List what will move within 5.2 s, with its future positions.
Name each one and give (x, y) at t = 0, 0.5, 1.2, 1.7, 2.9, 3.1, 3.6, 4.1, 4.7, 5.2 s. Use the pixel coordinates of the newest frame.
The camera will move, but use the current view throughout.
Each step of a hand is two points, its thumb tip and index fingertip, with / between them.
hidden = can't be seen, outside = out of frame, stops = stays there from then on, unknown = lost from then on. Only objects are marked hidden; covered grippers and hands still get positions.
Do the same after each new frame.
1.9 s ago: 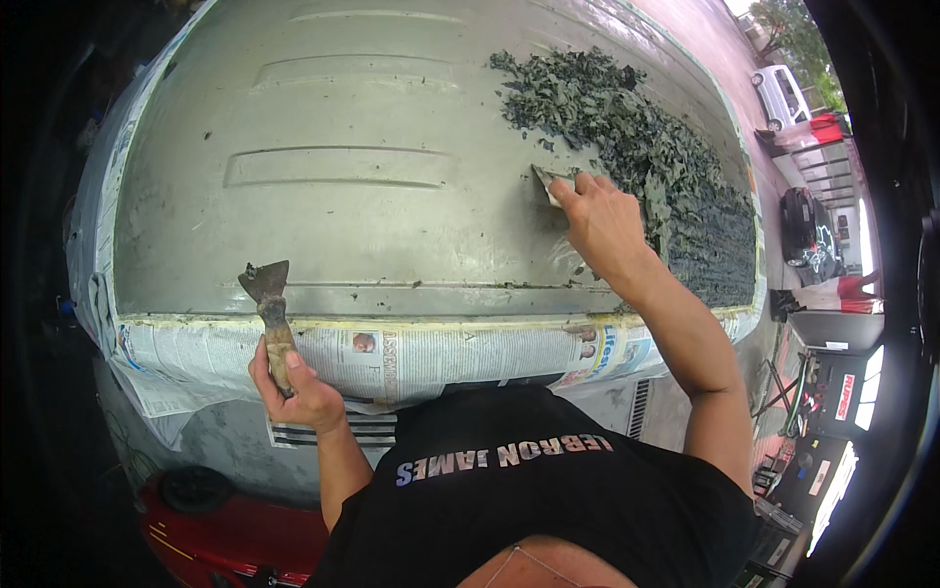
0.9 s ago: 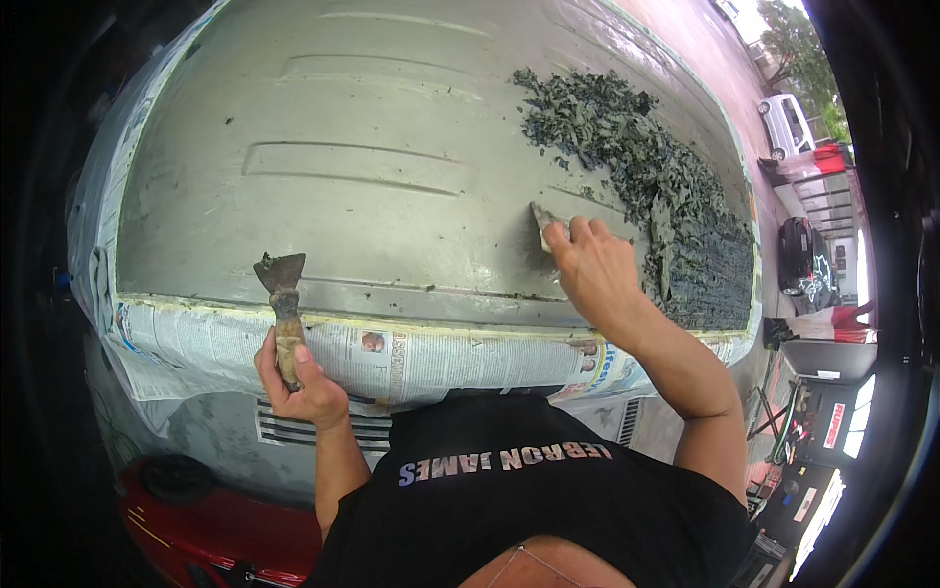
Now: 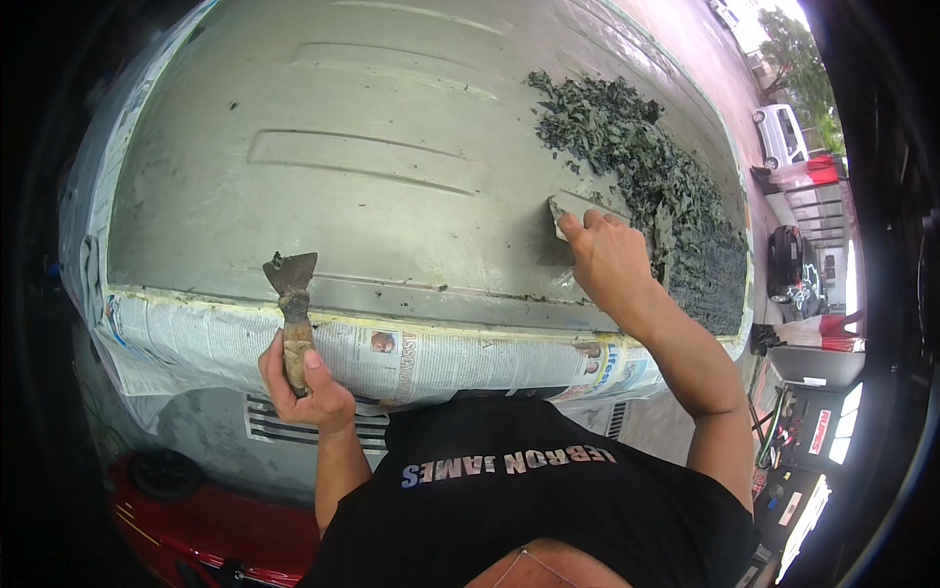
wide metal scraper with white grip: (573, 210) (578, 206) (556, 196) (586, 216) (705, 158) (687, 162) (479, 169) (474, 198) (484, 190) (474, 200)
left hand: (305, 354)/(281, 333) (306, 353)/(280, 333) (320, 351)/(285, 328) (326, 353)/(289, 332) (325, 354)/(287, 335) (325, 348)/(289, 328) stops
right hand: (593, 239)/(576, 218) (583, 241)/(574, 215) (558, 194)/(567, 182) (591, 192)/(600, 191) (711, 144)/(711, 147) (692, 162)/(697, 156) (529, 171)/(500, 153) (515, 222)/(509, 202) (512, 214)/(516, 206) (503, 218)/(509, 207)

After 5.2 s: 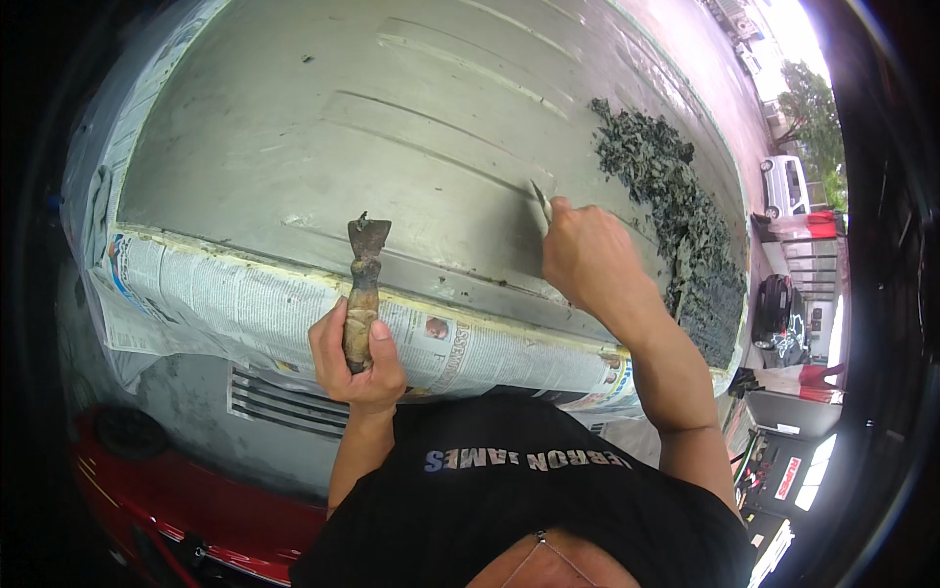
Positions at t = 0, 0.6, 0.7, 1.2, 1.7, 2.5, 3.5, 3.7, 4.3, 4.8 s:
narrow putty knife with wooden handle: (364, 285) (365, 279) (363, 275) (359, 270) (362, 270) (360, 248) (678, 215) (681, 209) (672, 162) (654, 163)
wide metal scraper with white grip: (542, 207) (623, 217) (562, 231) (573, 186) (695, 181) (718, 229) (711, 207) (703, 207) (714, 218) (692, 193)
left hand: (377, 322)/(342, 297) (375, 317)/(344, 292) (371, 314)/(342, 290) (367, 306)/(342, 282) (369, 305)/(343, 282) (361, 282)/(344, 259) (674, 196)/(665, 207) (680, 187)/(671, 199) (686, 162)/(665, 156) (657, 156)/(636, 149)
right hand: (568, 229)/(571, 220) (630, 236)/(624, 217) (598, 259)/(588, 239) (597, 213)/(595, 199) (704, 187)/(708, 181) (724, 231)/(726, 221) (731, 190)/(714, 173) (723, 191)/(705, 170) (729, 217)/(730, 213) (709, 189)/(708, 188)

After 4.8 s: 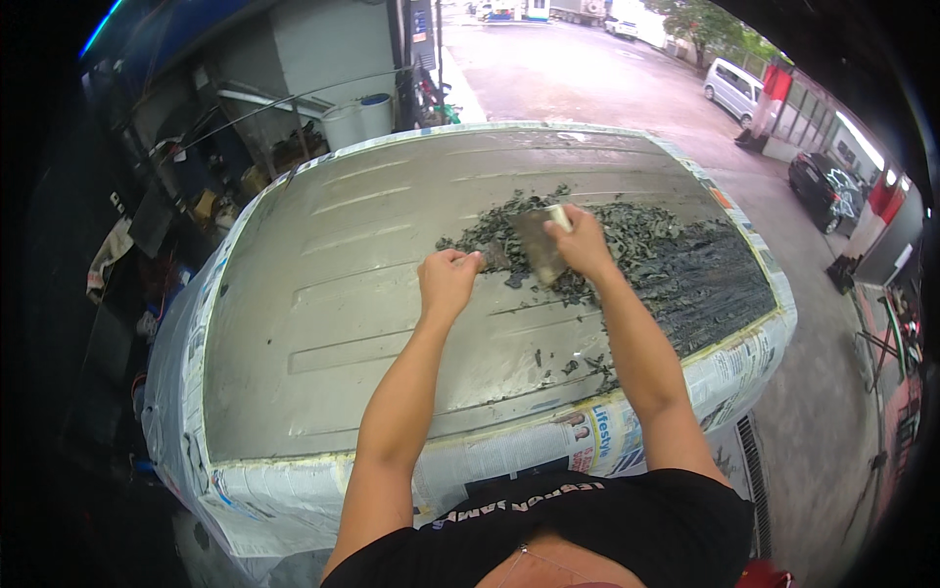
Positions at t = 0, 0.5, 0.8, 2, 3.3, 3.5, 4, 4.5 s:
narrow putty knife with wooden handle: (483, 259) (508, 265) (482, 252) (477, 254) (317, 451) (316, 459) (324, 448) (328, 449)
wide metal scraper with white grip: (542, 241) (541, 244) (552, 242) (560, 232) (610, 334) (597, 336) (458, 362) (424, 395)
left hand: (476, 255)/(466, 262) (505, 264)/(493, 265) (483, 253)/(469, 254) (478, 254)/(465, 252) (337, 468)/(319, 460) (334, 472)/(317, 466) (344, 460)/(324, 459) (347, 461)/(324, 460)
right hand: (549, 224)/(553, 222) (551, 237)/(559, 238) (564, 243)/(572, 244) (569, 222)/(567, 223) (629, 316)/(621, 307) (604, 330)/(605, 312) (453, 355)/(453, 341) (417, 392)/(410, 377)

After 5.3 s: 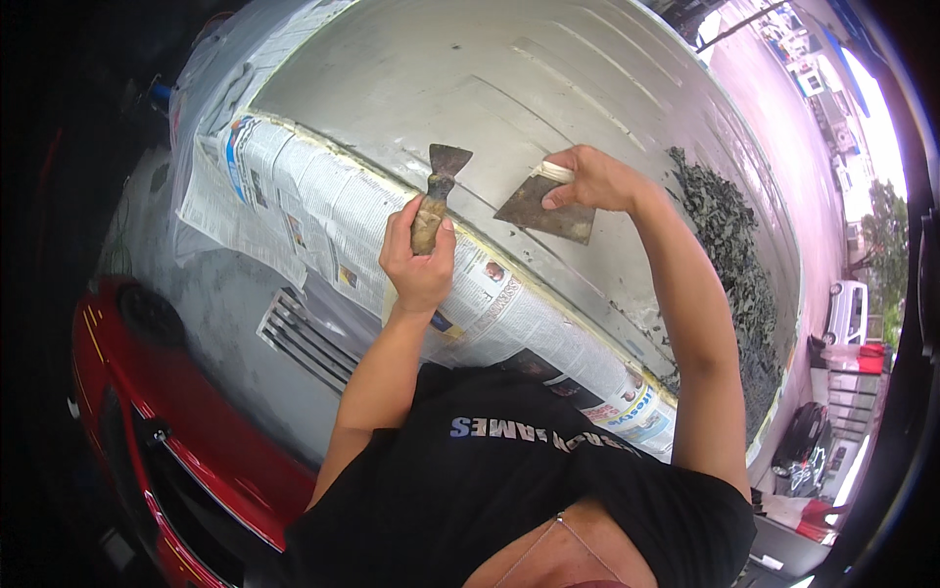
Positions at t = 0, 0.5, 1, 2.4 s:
wide metal scraper with white grip: (545, 203) (542, 225) (568, 205) (564, 233)
right hand: (548, 206)/(542, 184) (559, 226)/(549, 213) (572, 203)/(566, 187) (564, 229)/(557, 210)

